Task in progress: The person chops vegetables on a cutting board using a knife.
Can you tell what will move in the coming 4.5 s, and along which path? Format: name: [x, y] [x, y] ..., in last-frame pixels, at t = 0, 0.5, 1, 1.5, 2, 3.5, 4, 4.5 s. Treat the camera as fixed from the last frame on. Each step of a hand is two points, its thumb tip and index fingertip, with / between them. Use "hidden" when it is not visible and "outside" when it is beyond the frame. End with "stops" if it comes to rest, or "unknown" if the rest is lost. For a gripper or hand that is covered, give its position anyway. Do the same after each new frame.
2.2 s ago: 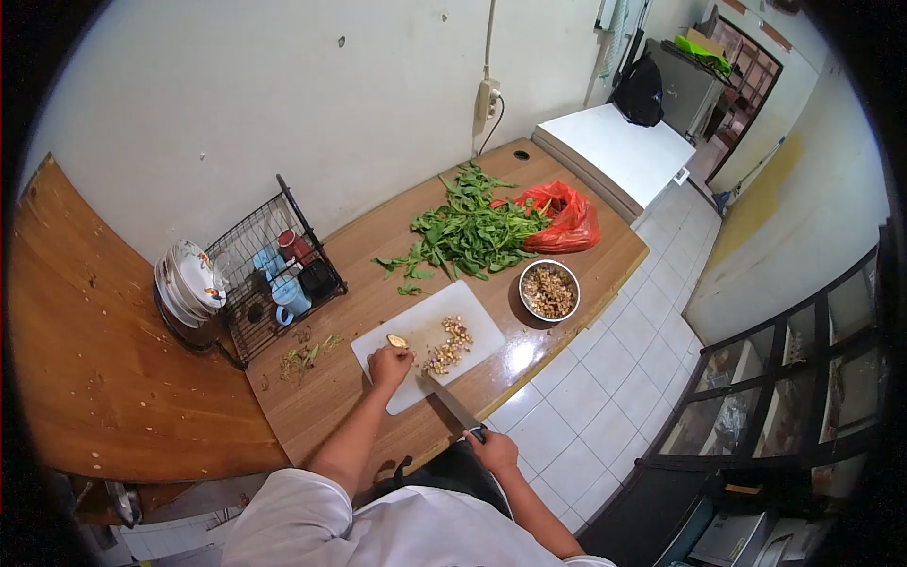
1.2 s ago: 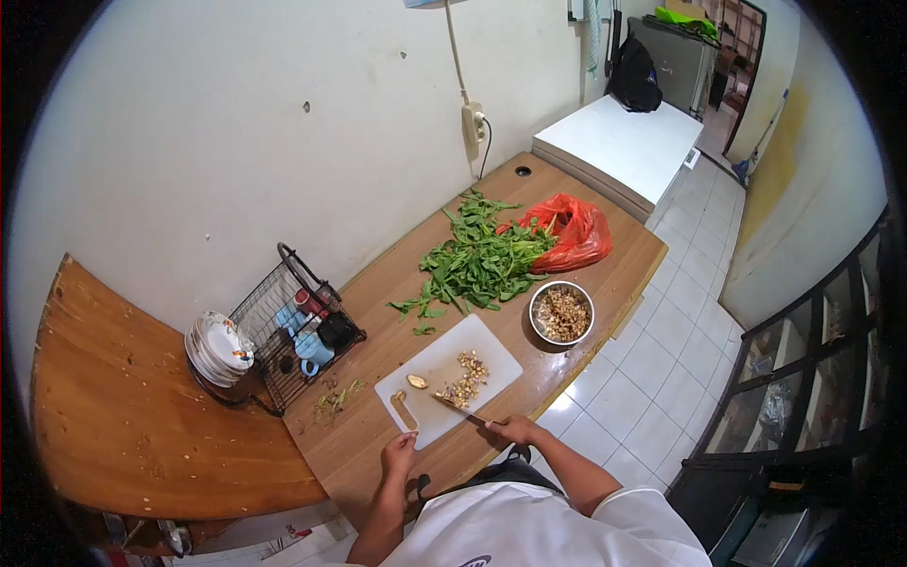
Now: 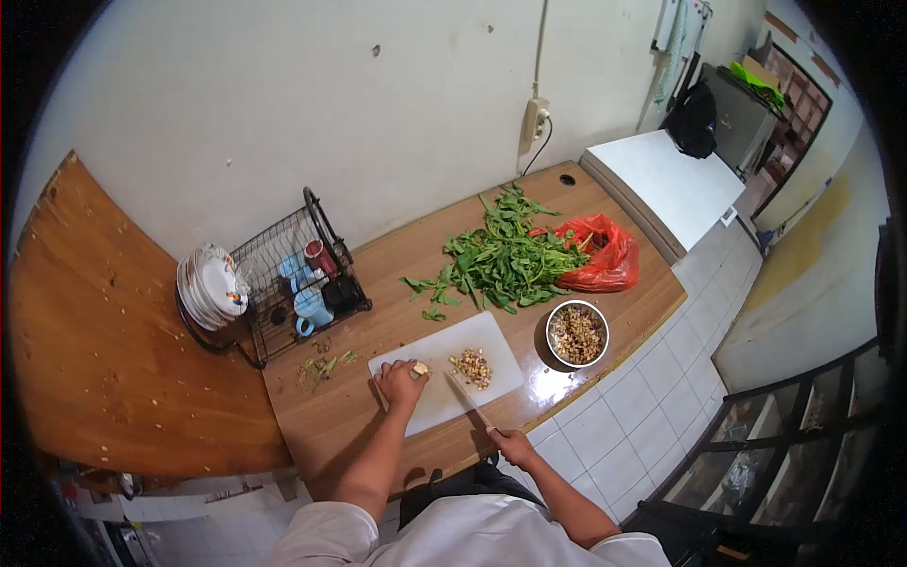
kitchen knife with black handle: [472, 405] [459, 410] [445, 392] [456, 405] [455, 412] [455, 416] [442, 399] [460, 421]
oval slice of fried tempeh: [419, 369] [433, 379] stops
left hand: [427, 379]/[414, 366] [436, 393]/[428, 384] stops
right hand: [487, 429]/[494, 447] [470, 429]/[478, 442] [455, 410]/[465, 423] [470, 427]/[481, 439] [469, 427]/[474, 445] [471, 431]/[479, 453] [452, 414]/[463, 426] [476, 440]/[481, 463]

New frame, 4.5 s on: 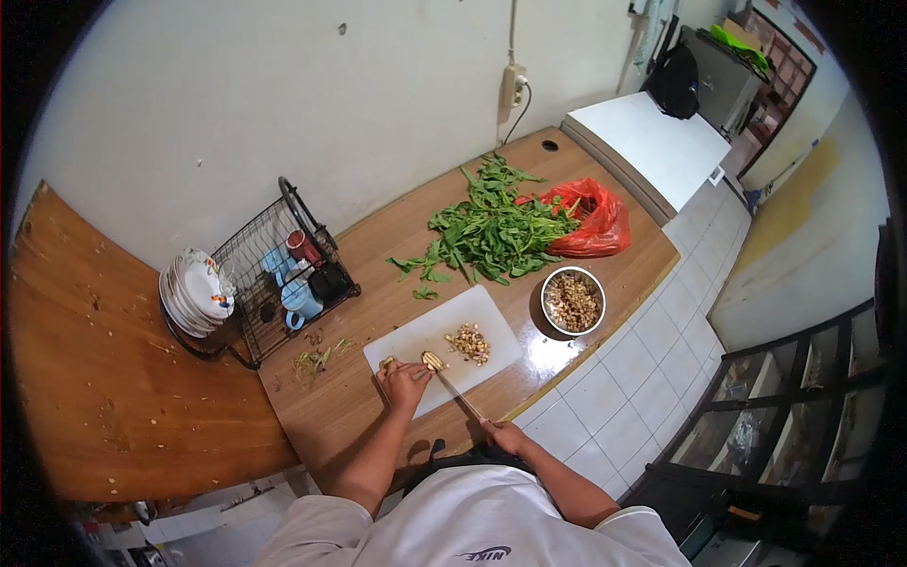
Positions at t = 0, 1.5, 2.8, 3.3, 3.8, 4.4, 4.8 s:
kitchen knife with black handle: [462, 400] [479, 420] [467, 417] [466, 416] [468, 412] stops
left hand: [431, 375]/[424, 368] [411, 356]/[404, 353] [445, 381]/[443, 378] stops
right hand: [481, 418]/[488, 441] [498, 443]/[502, 466] [479, 432]/[486, 454] [477, 436]/[486, 456] [480, 436]/[489, 452] [477, 435]/[482, 456] [473, 430]/[481, 445]

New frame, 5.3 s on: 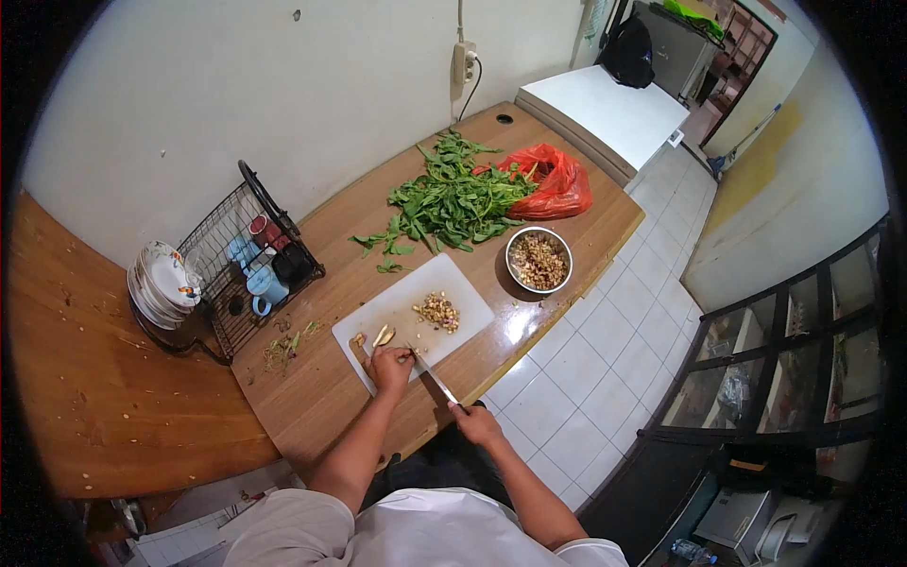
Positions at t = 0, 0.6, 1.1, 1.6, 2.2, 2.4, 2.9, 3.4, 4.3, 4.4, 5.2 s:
kitchen knife with black handle: [439, 383] [433, 376] [440, 387] [437, 377] [431, 376] [433, 375] [438, 389] [437, 385] [442, 382] [449, 379] [467, 372]
left hand: [413, 359]/[409, 354] [412, 359]/[410, 354] [412, 359]/[409, 356] [413, 359]/[409, 357] [410, 362]/[408, 358] [411, 364]/[407, 361] [408, 366]/[406, 363] [409, 366]/[404, 364] [407, 364]/[403, 362] [406, 358]/[402, 357] [429, 337]/[420, 325]
right hand: [450, 404]/[460, 422] [443, 396]/[454, 402] [448, 404]/[459, 424] [446, 396]/[457, 408] [442, 397]/[455, 404] [444, 396]/[454, 405] [447, 407]/[458, 422] [448, 403]/[457, 415] [452, 403]/[469, 412] [457, 405]/[476, 413] [480, 398]/[498, 402]

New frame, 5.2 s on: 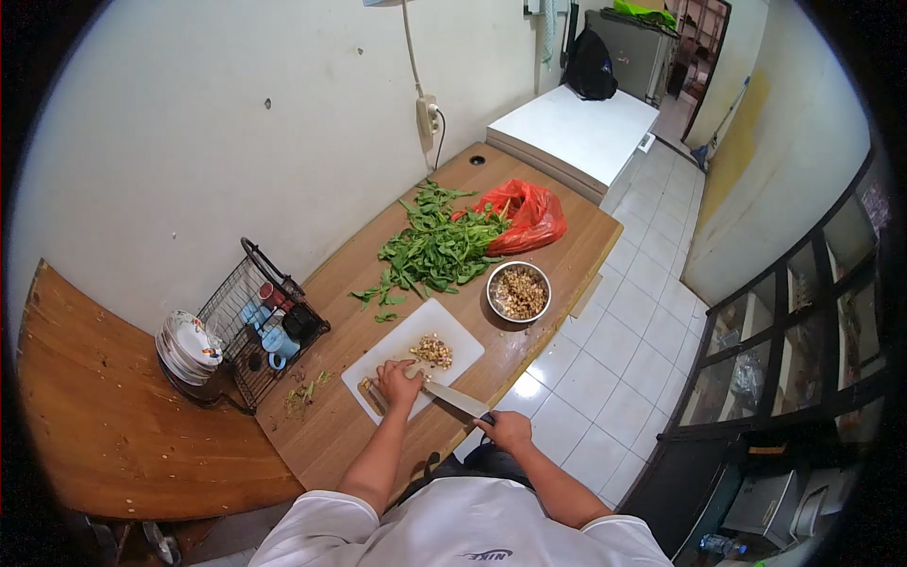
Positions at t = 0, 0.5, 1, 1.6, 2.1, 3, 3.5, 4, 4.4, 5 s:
kitchen knife with black handle: [461, 401] [448, 395] [454, 386] [461, 386] [450, 386] [437, 407] [437, 406] stops
oval slice of fried tempeh: [387, 378] [387, 378] [404, 378] [390, 375] [404, 378] [412, 379] stops
left hand: [424, 374]/[415, 365] [400, 409]/[396, 405] [420, 377]/[411, 377] [398, 375]/[391, 369] [406, 375]/[400, 375] [417, 387]/[408, 379] [415, 383]/[409, 379] [419, 389]/[409, 382] [403, 380]/[389, 370] [416, 381]/[412, 375]
right hand: [473, 423]/[493, 426] [463, 410]/[481, 415] [468, 406]/[486, 408] [475, 404]/[494, 406] [465, 407]/[483, 410] [450, 420]/[460, 442] [453, 419]/[462, 441] [459, 418]/[471, 437] [468, 423]/[478, 442] [460, 417]/[471, 434]

